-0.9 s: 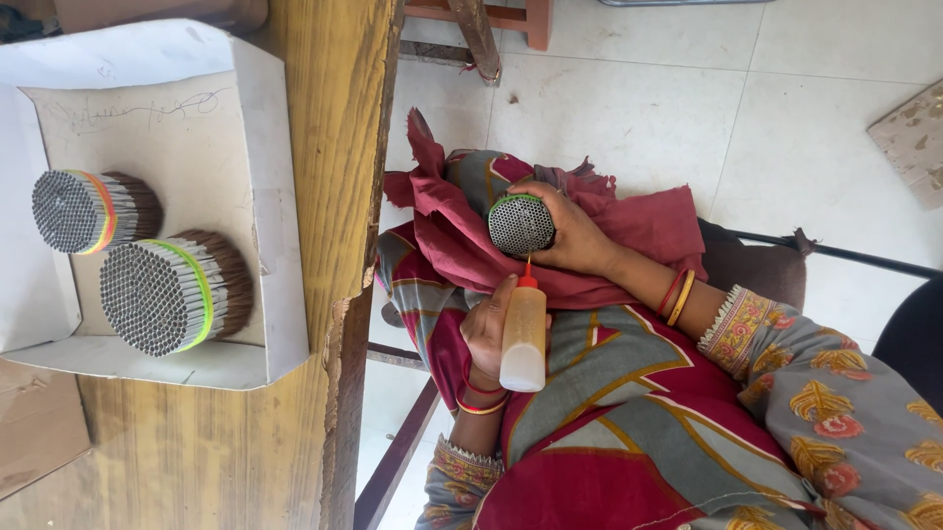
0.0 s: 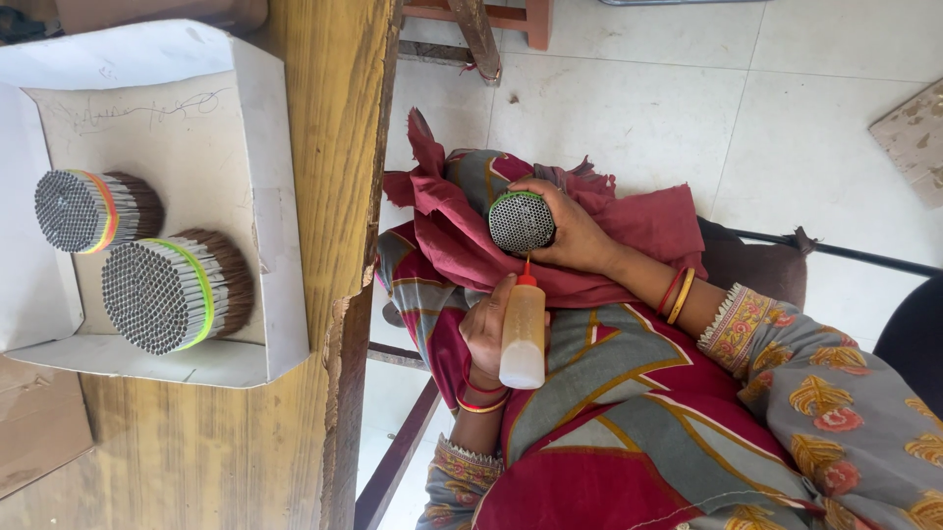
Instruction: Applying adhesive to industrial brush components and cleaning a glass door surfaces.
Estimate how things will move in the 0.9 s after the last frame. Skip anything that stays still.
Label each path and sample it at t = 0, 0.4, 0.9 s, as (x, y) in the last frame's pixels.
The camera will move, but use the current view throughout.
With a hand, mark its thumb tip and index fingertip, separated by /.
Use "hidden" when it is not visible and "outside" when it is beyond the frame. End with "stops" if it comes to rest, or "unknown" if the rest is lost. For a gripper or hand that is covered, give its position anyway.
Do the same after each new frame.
glue squeeze bottle with red nozzle: (523, 331) (519, 337) (505, 308)
left hand: (550, 307)/(510, 273) (547, 310)/(509, 276) (533, 278)/(487, 248)

